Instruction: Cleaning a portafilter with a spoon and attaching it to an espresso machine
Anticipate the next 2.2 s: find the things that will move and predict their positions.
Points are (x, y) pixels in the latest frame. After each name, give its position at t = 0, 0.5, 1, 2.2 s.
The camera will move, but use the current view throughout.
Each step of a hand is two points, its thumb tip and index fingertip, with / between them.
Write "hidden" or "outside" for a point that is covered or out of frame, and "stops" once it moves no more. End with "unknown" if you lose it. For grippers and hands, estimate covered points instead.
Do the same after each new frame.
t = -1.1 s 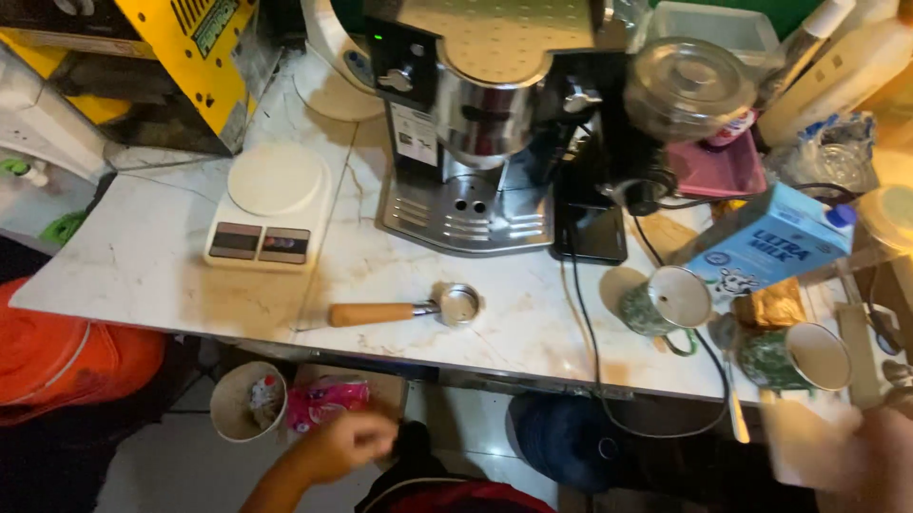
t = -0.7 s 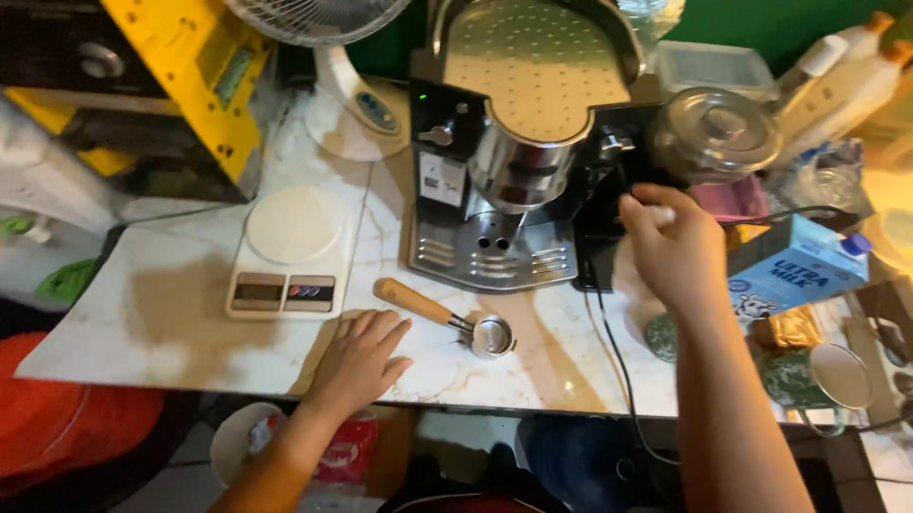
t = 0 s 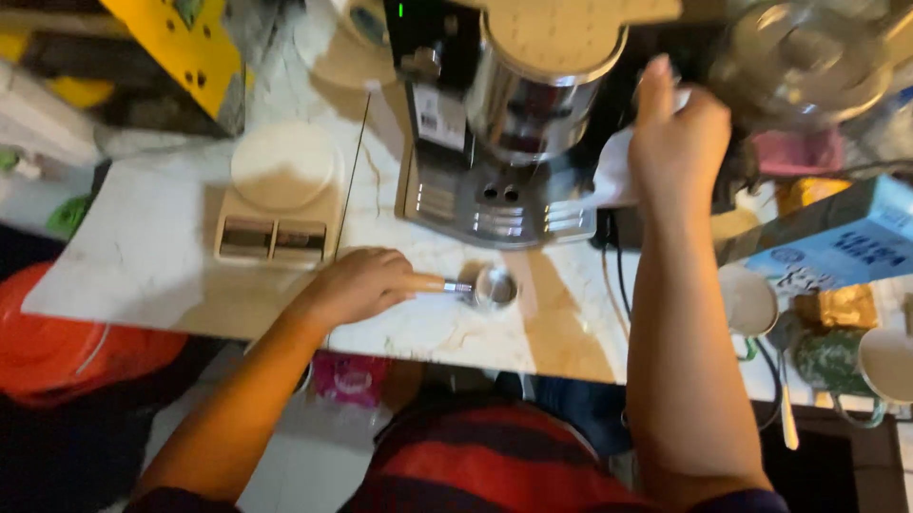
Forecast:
portafilter with wooden handle: (456, 286) (524, 237) (530, 223) (528, 223)
white tissue: (618, 165) (610, 161) (608, 161) (637, 193)
left hand: (407, 296)/(405, 278) (484, 268)/(462, 261) (503, 257)/(481, 256) (505, 261)/(484, 255)
right hand: (653, 66)/(652, 101) (652, 68)/(638, 103) (643, 69)/(645, 118) (624, 79)/(650, 86)

